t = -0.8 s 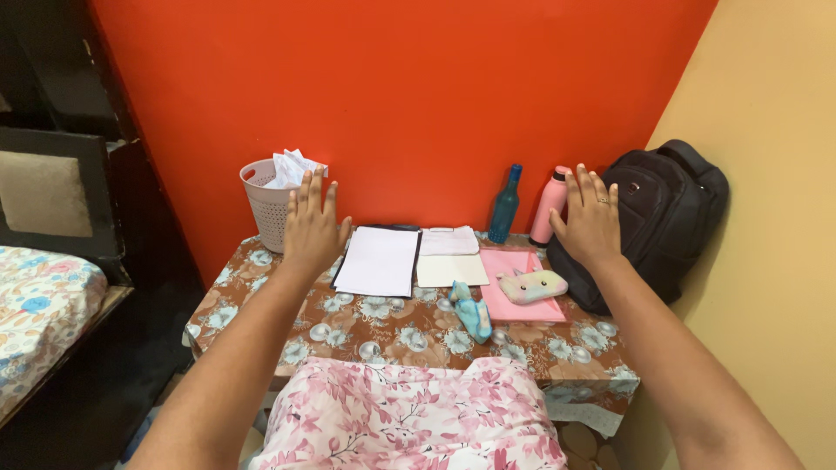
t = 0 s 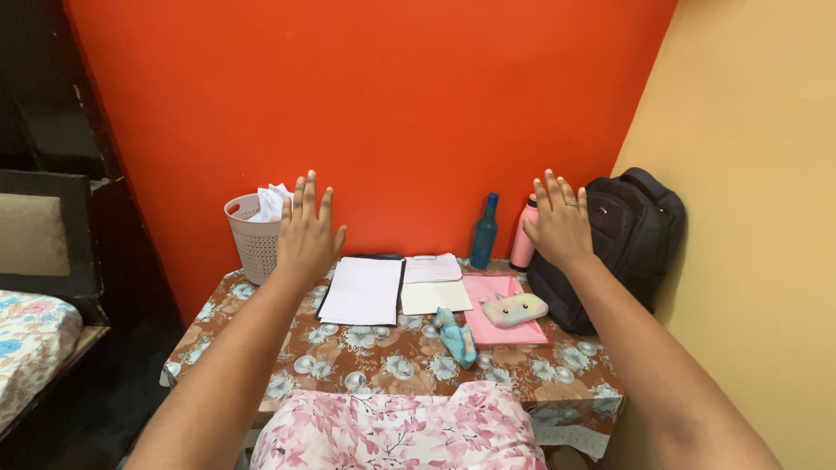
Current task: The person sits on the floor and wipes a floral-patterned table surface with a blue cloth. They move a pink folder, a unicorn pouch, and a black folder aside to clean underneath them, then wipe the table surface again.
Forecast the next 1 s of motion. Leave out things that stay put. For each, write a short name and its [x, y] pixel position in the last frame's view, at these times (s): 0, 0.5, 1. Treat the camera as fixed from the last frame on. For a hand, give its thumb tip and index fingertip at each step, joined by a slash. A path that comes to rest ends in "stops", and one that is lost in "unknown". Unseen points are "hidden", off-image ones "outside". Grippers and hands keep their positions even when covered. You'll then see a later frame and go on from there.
left hand: [344, 228]/[327, 187] [336, 215]/[320, 174] [333, 207]/[316, 166]
right hand: [526, 220]/[539, 180] [524, 203]/[539, 166] [520, 196]/[534, 160]

